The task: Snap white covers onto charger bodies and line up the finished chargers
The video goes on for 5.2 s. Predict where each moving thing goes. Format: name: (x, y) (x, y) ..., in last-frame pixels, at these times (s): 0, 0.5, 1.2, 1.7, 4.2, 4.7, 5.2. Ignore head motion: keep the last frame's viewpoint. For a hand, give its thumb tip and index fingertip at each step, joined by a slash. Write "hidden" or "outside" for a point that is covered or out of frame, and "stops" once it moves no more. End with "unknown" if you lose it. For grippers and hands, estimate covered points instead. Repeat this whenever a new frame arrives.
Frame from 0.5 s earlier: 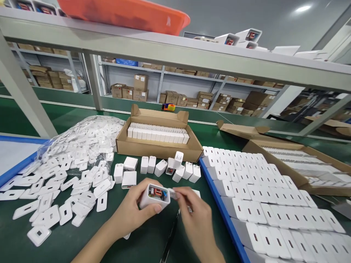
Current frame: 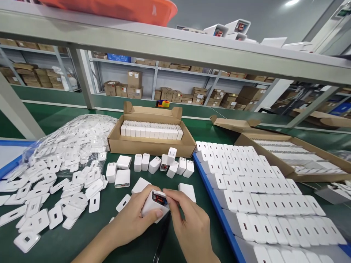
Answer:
white charger body: (156, 204) (155, 204) (156, 212) (161, 204) outside outside outside
white slotted cover: (161, 192) (159, 191) (160, 204) (162, 200) outside outside outside
left hand: (165, 206)/(165, 200) (164, 204)/(165, 199) (158, 208)/(157, 201) (157, 192)/(162, 201) unknown
right hand: (171, 196)/(164, 195) (168, 198)/(161, 198) (162, 216)/(157, 205) (167, 211)/(158, 209) outside outside outside

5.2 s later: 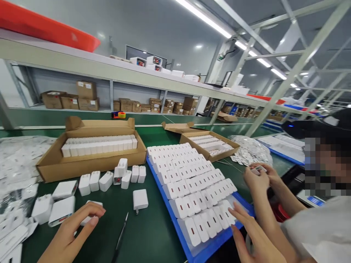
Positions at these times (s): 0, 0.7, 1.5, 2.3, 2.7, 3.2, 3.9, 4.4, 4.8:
white charger body: (140, 199) (96, 201) (92, 208) (108, 215) (110, 218) (111, 223) (107, 225) (115, 227) (113, 225)
white slotted cover: outside outside (102, 202) (108, 181) (99, 198) (97, 203) (96, 214) (102, 213) (98, 210)
right hand: (225, 228)/(221, 209) (90, 210)/(93, 186) (106, 205)/(103, 205) (115, 183)/(117, 180) (115, 198)/(105, 196) (112, 206)/(101, 207) (110, 215)/(99, 217) (116, 210)/(105, 211) (114, 210)/(101, 209)

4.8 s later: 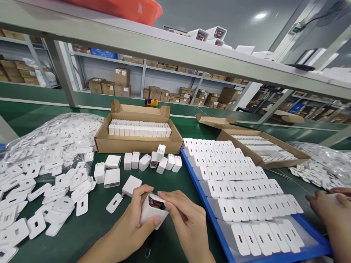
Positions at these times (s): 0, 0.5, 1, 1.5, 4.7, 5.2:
white charger body: (154, 210) (151, 211) (158, 205) (156, 206) (321, 250) (313, 242)
white slotted cover: (157, 197) (156, 202) (159, 201) (156, 207) (329, 251) (318, 243)
left hand: (157, 212)/(149, 190) (153, 209)/(149, 200) (153, 197)/(155, 192) (153, 198)/(154, 200) unknown
right hand: (166, 199)/(156, 195) (160, 214)/(153, 204) (164, 212)/(157, 211) (163, 200)/(157, 196) (341, 256)/(328, 253) (330, 243)/(310, 246)

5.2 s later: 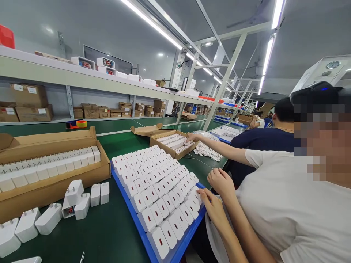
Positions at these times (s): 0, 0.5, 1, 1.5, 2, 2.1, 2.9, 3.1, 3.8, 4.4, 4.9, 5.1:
white charger body: (74, 192) (74, 192) (58, 193) outside outside (13, 252) (47, 262) outside (37, 262) outside (51, 255) (54, 252)
white charger body: (29, 260) (29, 260) (24, 260) outside stops
white slotted cover: outside outside outside outside outside outside (50, 241) (47, 244) (49, 249) outside (55, 262) (58, 261)
right hand: (201, 190)/(198, 197) (116, 249)/(102, 249) (48, 191)/(56, 185) outside outside outside (42, 252)/(21, 257) (41, 254)/(21, 259) (44, 260)/outside (27, 262)/outside (49, 254)/(43, 253) (52, 253)/(48, 251)

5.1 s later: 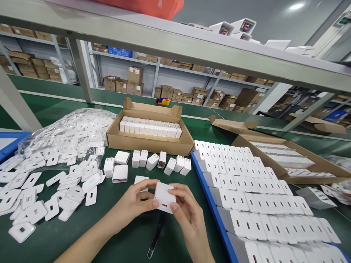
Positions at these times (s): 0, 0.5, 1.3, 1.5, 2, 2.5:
white charger body: (165, 197) (163, 196) (156, 196) (156, 194) (160, 199) (156, 203)
white slotted cover: (165, 205) (163, 201) (156, 188) (156, 187) (163, 212) (156, 217)
left hand: (160, 200)/(161, 184) (160, 196)/(158, 186) (156, 183)/(156, 201) (155, 182)/(156, 200) (158, 210)/(159, 186) (157, 217)/(159, 191)
right hand: (172, 200)/(168, 196) (169, 193)/(164, 192) (160, 180)/(162, 195) (160, 179)/(159, 193) (166, 202)/(162, 190) (158, 214)/(154, 210)

